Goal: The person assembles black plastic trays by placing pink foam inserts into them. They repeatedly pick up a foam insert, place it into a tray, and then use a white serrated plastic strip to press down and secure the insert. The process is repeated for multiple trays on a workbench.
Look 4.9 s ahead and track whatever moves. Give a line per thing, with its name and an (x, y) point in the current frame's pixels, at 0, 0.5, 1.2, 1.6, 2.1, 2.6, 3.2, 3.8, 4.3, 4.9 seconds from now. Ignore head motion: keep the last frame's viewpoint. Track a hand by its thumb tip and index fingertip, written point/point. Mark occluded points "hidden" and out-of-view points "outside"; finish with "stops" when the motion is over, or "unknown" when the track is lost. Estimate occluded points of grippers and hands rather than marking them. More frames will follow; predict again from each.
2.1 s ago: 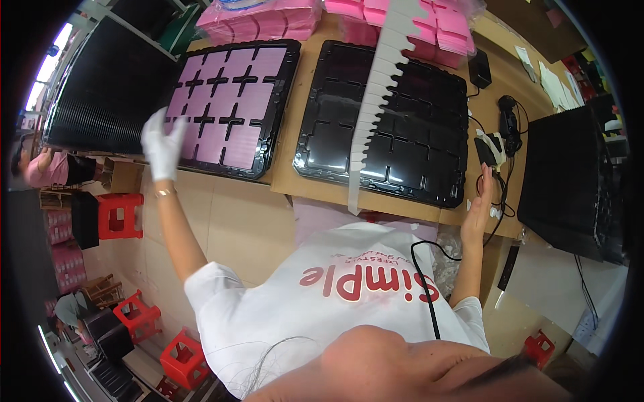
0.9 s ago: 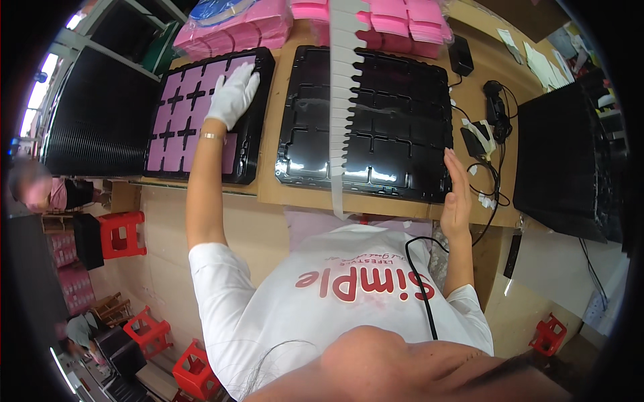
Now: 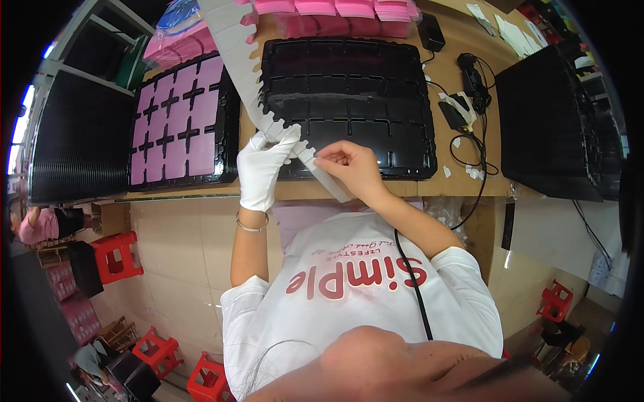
white serrated strip: (248, 88) (226, 92) (229, 77) (241, 92) (241, 113) (223, 123) (238, 141) (219, 142) (235, 139) (251, 124)
left hand: (296, 132)/(291, 130) (265, 134)/(256, 145) (281, 136)/(277, 141) (266, 140)/(265, 142) (265, 145)/(266, 153) (256, 158)/(256, 163) (276, 187)/(274, 200) (264, 170)/(268, 172) (270, 165)/(274, 169) (283, 150)/(285, 158)
right hand: (318, 164)/(319, 157) (297, 79)/(298, 76) (293, 64)/(296, 61) (310, 93)/(301, 97) (291, 169)/(295, 164) (280, 174)/(282, 166) (305, 214)/(306, 209) (292, 155)/(295, 148) (296, 163)/(297, 157) (316, 178)/(318, 173)

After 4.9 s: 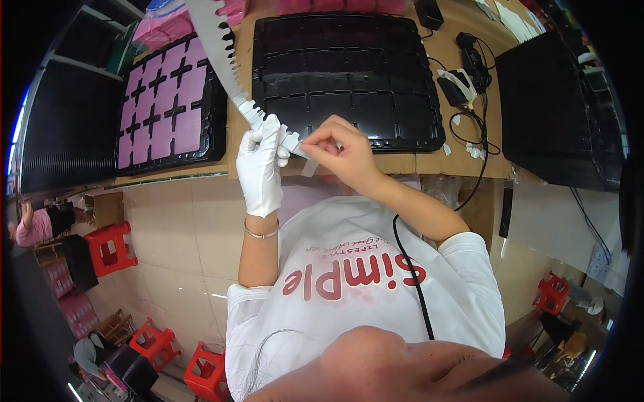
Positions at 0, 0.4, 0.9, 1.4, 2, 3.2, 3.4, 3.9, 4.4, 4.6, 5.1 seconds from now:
white serrated strip: (233, 88) (265, 62) (241, 47) (250, 54) (282, 37) (288, 37) (296, 57) (295, 44) (293, 49) (299, 47) (290, 54)
left hand: (271, 122)/(273, 131) (288, 105)/(286, 117) (296, 111)/(294, 120) (323, 104)/(319, 112) (337, 107)/(330, 116) (337, 111)/(334, 107) (339, 110)/(335, 105) (332, 102)/(330, 102) (335, 101)/(331, 102) (333, 101)/(330, 99) (331, 100)/(327, 98)
right hand: (306, 152)/(309, 146) (399, 41)/(400, 40) (393, 33)/(398, 31) (387, 88)/(377, 89) (410, 129)/(412, 127) (403, 116)/(410, 112) (399, 112)/(407, 111) (429, 137)/(430, 134) (483, 236)/(483, 235) (469, 239)/(471, 235) (458, 239)/(461, 234)

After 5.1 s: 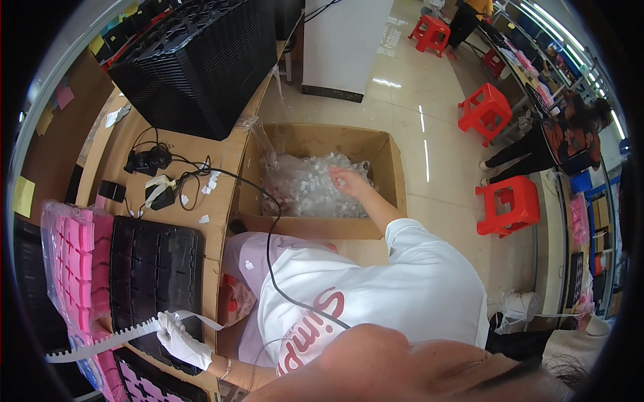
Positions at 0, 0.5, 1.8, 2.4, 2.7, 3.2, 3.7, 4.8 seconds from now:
right hand: (334, 174)/(331, 169) (336, 175)/(333, 170) (339, 179)/(340, 178) (336, 193)/(335, 187) (345, 190)/(345, 185) (337, 205)/(337, 203) (324, 229)/(325, 224) (317, 242)/(320, 238)

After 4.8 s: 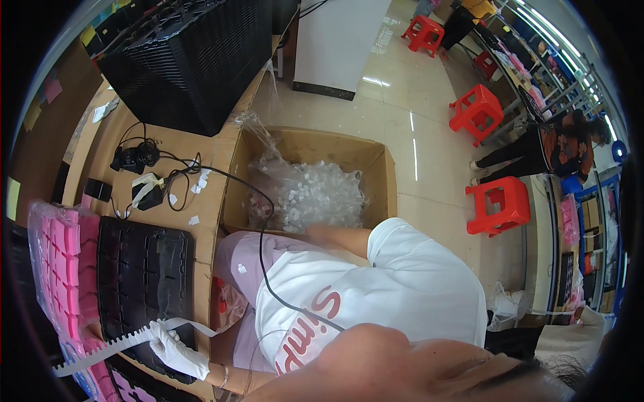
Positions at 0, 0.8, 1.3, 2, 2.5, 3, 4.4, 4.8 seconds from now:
white serrated strip: (125, 343) (132, 343) (102, 353) (97, 375) stops
pink foam insert: hidden hidden hidden (71, 273) (74, 266) (77, 279) (147, 292) (146, 293)
left hand: (154, 325)/(153, 322) (194, 341)/(193, 340) (227, 347)/(225, 348) outside (92, 295)/(79, 289) (100, 294)/(85, 292) (174, 360)/(186, 365) (172, 360)/(181, 372)
right hand: (308, 242)/(311, 238) (309, 240)/(309, 235) (207, 238)/(206, 239) (75, 257)/(72, 254) (65, 256)/(63, 253) (75, 272)/(63, 262) (178, 243)/(183, 232) (176, 241)/(182, 225)

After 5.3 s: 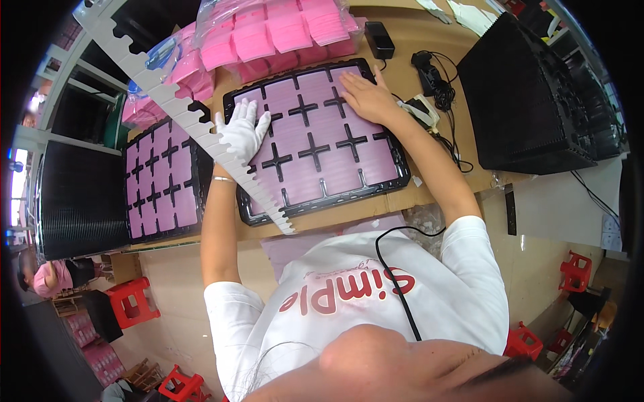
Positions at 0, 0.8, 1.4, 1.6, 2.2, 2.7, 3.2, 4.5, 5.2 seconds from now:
white serrated strip: (191, 123) (191, 123) (191, 123) (191, 123) (191, 123) (191, 123) (176, 192) (202, 149) (179, 175)
black plastic tray: (312, 137) (312, 137) (310, 137) (308, 132) (161, 174) stops
pink foam insert: (312, 136) (309, 133) (309, 137) (306, 132) (158, 175) stops
left hand: (266, 118)/(252, 101) (259, 209)/(258, 200) (229, 195)/(235, 196) (247, 183)/(236, 176) (115, 222)/(114, 225) (230, 206)/(215, 185) (217, 191)/(224, 186) (247, 184)/(250, 186) (241, 187)/(244, 185)
right hand: (346, 93)/(346, 75) (391, 178)/(383, 163) (402, 164)/(402, 135) (401, 166)/(406, 133) (390, 172)/(388, 134) (346, 177)/(337, 152) (282, 226)/(286, 223) (252, 101)/(255, 97) (269, 170)/(264, 171)

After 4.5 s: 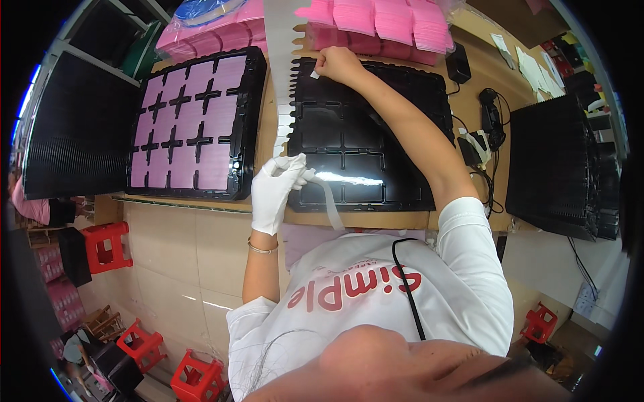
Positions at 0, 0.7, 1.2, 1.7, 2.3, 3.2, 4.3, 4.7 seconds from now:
white serrated strip: (284, 106) (242, 129) (228, 152) (246, 157) (294, 141) (301, 85) (332, 127) (345, 116)
left hand: (301, 160)/(301, 162) (296, 162)/(297, 159) (281, 182)/(278, 180) (294, 185)/(289, 182) (317, 171)/(320, 171) (336, 162)/(333, 164) (353, 172)/(345, 179) (359, 177)/(350, 183)
right hand: (318, 70)/(321, 67) (333, 153)/(324, 151) (317, 192)/(320, 188) (317, 184)/(320, 179) (336, 189)/(336, 184) (421, 86)/(424, 85) (372, 202)/(375, 198) (436, 179)/(440, 178)

